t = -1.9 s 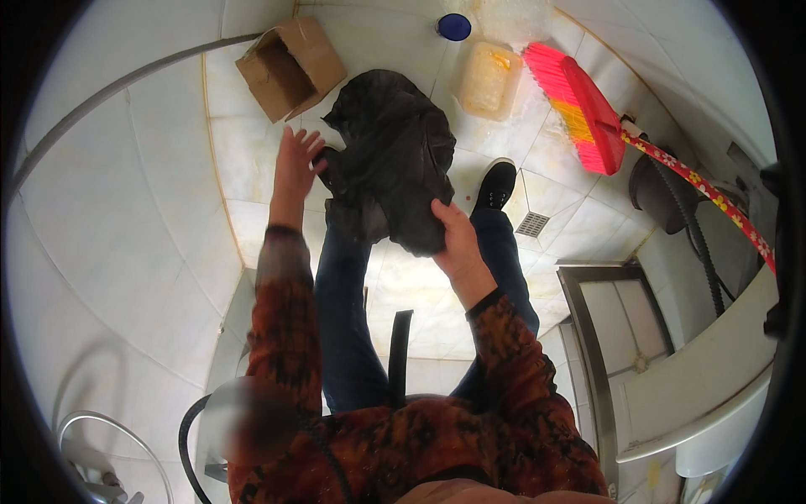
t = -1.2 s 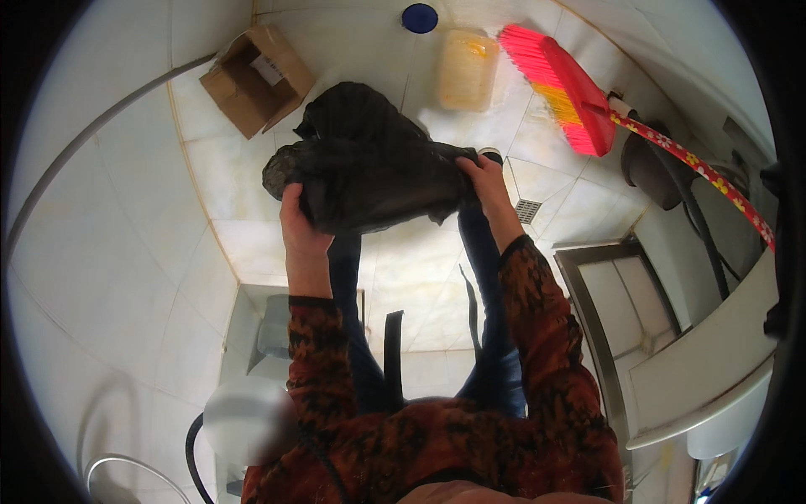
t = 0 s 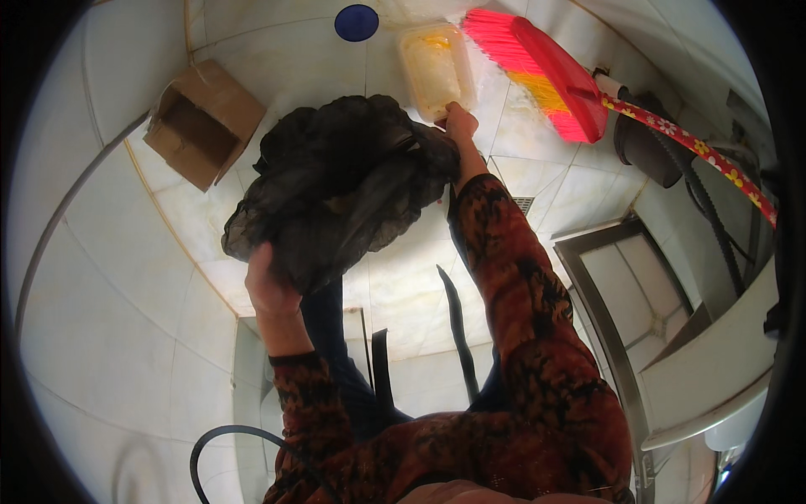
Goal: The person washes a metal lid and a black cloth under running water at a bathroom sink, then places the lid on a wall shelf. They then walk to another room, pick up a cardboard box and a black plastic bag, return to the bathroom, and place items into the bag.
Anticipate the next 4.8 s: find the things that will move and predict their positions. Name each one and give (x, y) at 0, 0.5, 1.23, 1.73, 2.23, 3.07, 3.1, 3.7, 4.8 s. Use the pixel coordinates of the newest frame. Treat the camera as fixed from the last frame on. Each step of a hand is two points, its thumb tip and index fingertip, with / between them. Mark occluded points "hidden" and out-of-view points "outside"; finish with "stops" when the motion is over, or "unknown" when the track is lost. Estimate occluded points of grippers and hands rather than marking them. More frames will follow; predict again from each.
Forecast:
black plastic bag: (338, 183) (340, 180) (343, 175) (345, 163) (342, 169) (344, 171) (344, 169) (347, 171) hidden
yellow-stained plastic tub: (436, 72) (438, 64) (517, 133) (594, 173) (600, 157) (540, 241) (539, 240) (533, 224) (530, 218)
right hand: (450, 103)/(446, 108) (438, 98)/(440, 98) (522, 161)/(529, 154) (611, 196)/(620, 189) (623, 185)/(631, 179) (556, 247)/(557, 248) (554, 245)/(555, 247) (547, 224)/(547, 225) (540, 216)/(542, 213)

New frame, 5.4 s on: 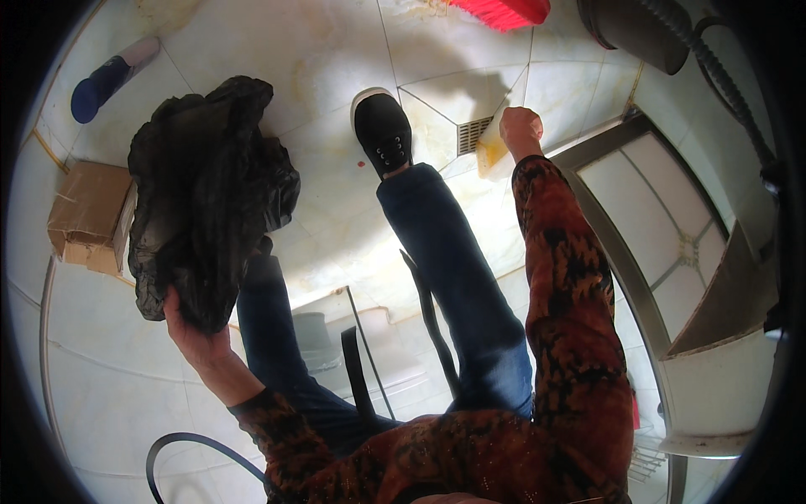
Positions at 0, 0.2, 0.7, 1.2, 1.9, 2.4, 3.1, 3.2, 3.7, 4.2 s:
black plastic bag: (209, 195) (208, 196) (205, 200) (198, 212) (178, 251) (216, 257) (217, 263) (212, 268) (198, 279) (196, 279)
yellow-stained plastic tub: (492, 144) (501, 152) (498, 153) (498, 139) (230, 237) (246, 194) (289, 122) (295, 136) (236, 138) (263, 123)
left hand: (162, 289)/(174, 261) (163, 290)/(175, 262) (157, 292)/(171, 262) (148, 318)/(153, 277) (152, 332)/(156, 286) (150, 333)/(152, 293) (141, 346)/(140, 310) (139, 347)/(139, 310) (147, 361)/(146, 309) (152, 364)/(145, 315)
right hand: (510, 130)/(512, 127) (515, 135)/(518, 133) (517, 126)/(518, 128) (539, 147)/(530, 127) (278, 191)/(225, 153) (266, 153)/(257, 133) (318, 70)/(340, 59) (324, 83)/(346, 77) (252, 88)/(250, 51) (288, 79)/(272, 50)

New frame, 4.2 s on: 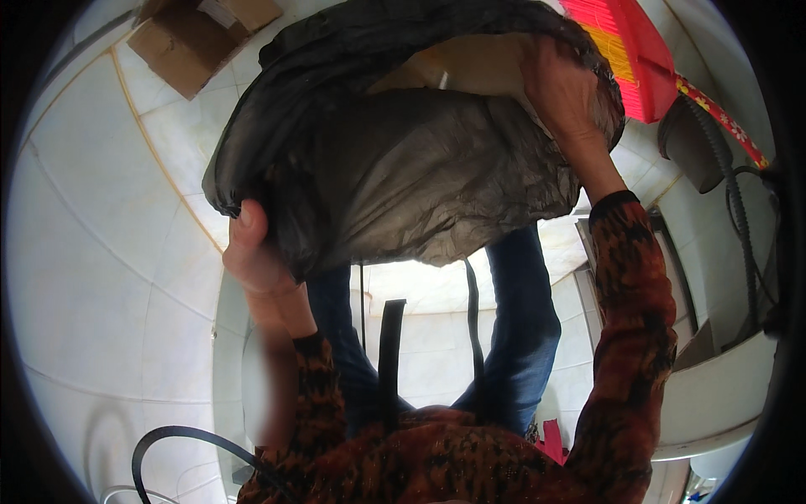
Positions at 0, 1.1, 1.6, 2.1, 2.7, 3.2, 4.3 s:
black plastic bag: (401, 136) (402, 130) (391, 113) (394, 99) (394, 99) (386, 95) (357, 78)
yellow-stained plastic tub: (476, 67) (458, 85) (446, 89) (457, 136) (445, 106) (414, 83) (378, 85)
left hand: (220, 210)/(253, 141) (222, 187)/(271, 121) (241, 146)/(249, 123) (406, 75)/(397, 70) (359, 76)/(336, 73) (361, 72)/(349, 72) (290, 161)/(204, 158)
right hand: (525, 56)/(531, 31) (510, 70)/(486, 44) (493, 69)/(463, 42) (478, 118)/(454, 92) (491, 97)/(470, 74) (463, 65)/(441, 42) (419, 95)/(404, 71)

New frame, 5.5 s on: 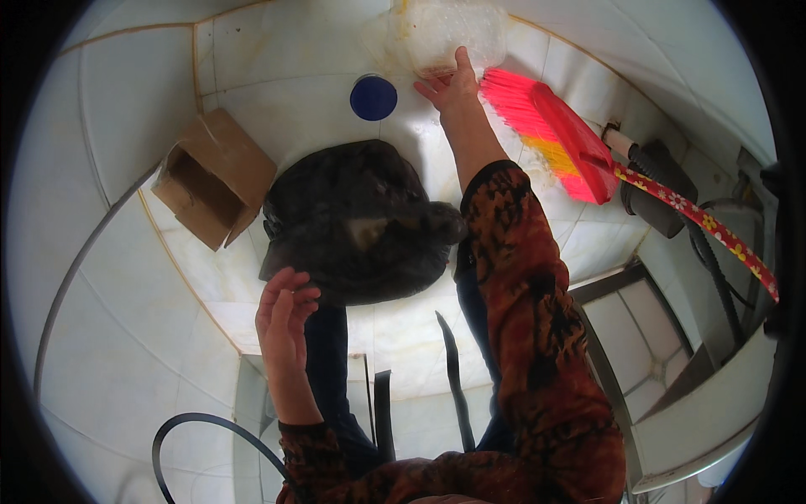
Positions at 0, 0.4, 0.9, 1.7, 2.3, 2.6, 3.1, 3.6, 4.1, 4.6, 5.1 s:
black plastic bag: (358, 223) (358, 223) (358, 223) (358, 223) (358, 223) (358, 223) (358, 223) (362, 223) (373, 221) stops
clear plastic lid: (452, 35) (454, 35) (457, 36) (467, 35) (477, 69) (508, 65) (469, 86) (462, 82) (477, 101) (474, 105) (491, 113)
left hand: (282, 288)/(287, 270) (284, 285)/(291, 268) (289, 284)/(297, 265) (295, 282)/(305, 263) (301, 278)/(302, 261) (278, 277)/(238, 260) (292, 282)/(251, 265) (277, 274)/(268, 269) (292, 279)/(279, 264) (272, 282)/(278, 269) (282, 283)/(279, 267)
right hand: (463, 48)/(442, 58) (462, 46)/(440, 48) (461, 45)/(440, 48) (462, 37)/(450, 37) (469, 86)/(472, 81) (489, 94)/(499, 82) (456, 117)/(471, 105) (460, 108)/(470, 102) (464, 119)/(475, 109) (467, 114)/(474, 107) (473, 120)/(481, 113)

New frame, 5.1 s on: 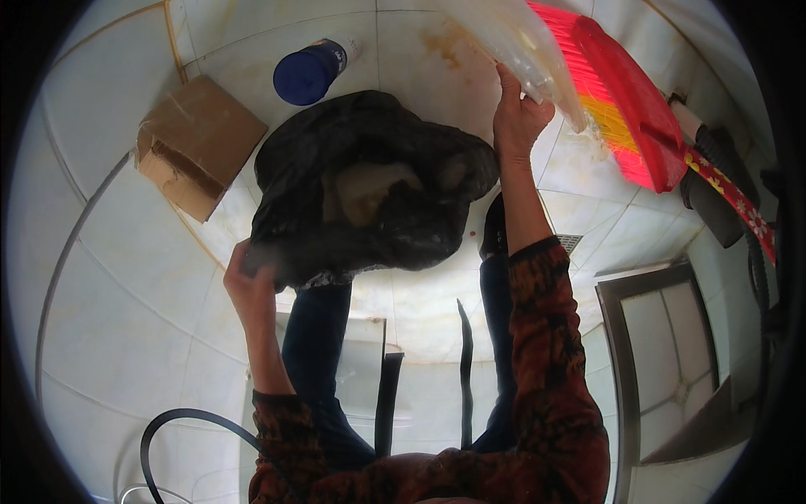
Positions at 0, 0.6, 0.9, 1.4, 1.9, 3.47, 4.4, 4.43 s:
black plastic bag: (365, 189) (349, 197) (334, 220) (328, 282) (316, 291) (329, 226) (300, 250) (300, 251)
clear plastic lid: (523, 57) (535, 174) (404, 263) (378, 233) (337, 265) (344, 224) (322, 244) (321, 243)
blue-capped bottle: (314, 69) (314, 69) (314, 69) (314, 69) (314, 69) (314, 69) (427, 82) (434, 93)
left hand: (264, 258)/(264, 239) (273, 259)/(288, 245) (258, 287)/(244, 241) (206, 333)/(223, 261) (210, 325)/(212, 266) (252, 268)/(272, 244) (213, 306)/(232, 257) (212, 305)/(232, 256)
right hand: (499, 65)/(510, 57) (518, 190)/(531, 162) (464, 260)/(452, 243) (416, 273)/(425, 256) (376, 305)/(381, 285) (446, 164)/(454, 133) (477, 101)/(515, 73) (488, 116)/(521, 86)

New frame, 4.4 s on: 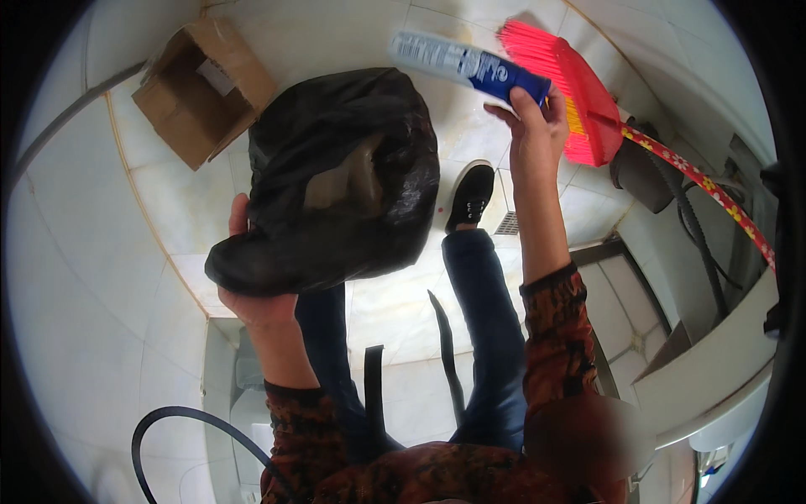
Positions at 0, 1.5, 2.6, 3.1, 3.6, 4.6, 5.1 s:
black plastic bag: (339, 181) (340, 190) (350, 180) (333, 182) (364, 164) stops
blue-capped bottle: (471, 67) (355, 156) (357, 140) hidden hidden hidden hidden
cardboard box: (203, 91) (203, 91) (203, 91) (203, 91) (201, 92) (591, 395) (627, 473)
left hand: (214, 253)/(244, 195) (202, 277)/(234, 200) (273, 234)/(270, 204) (211, 267)/(211, 247) (259, 117)/(233, 119) (513, 487)/(509, 455) (637, 500)/(637, 478)
right hand: (512, 85)/(527, 73) (364, 157)/(353, 140) (440, 237)/(447, 205) (425, 263)/(432, 231) (433, 257)/(445, 223) (632, 416)/(652, 396) (675, 471)/(691, 434)

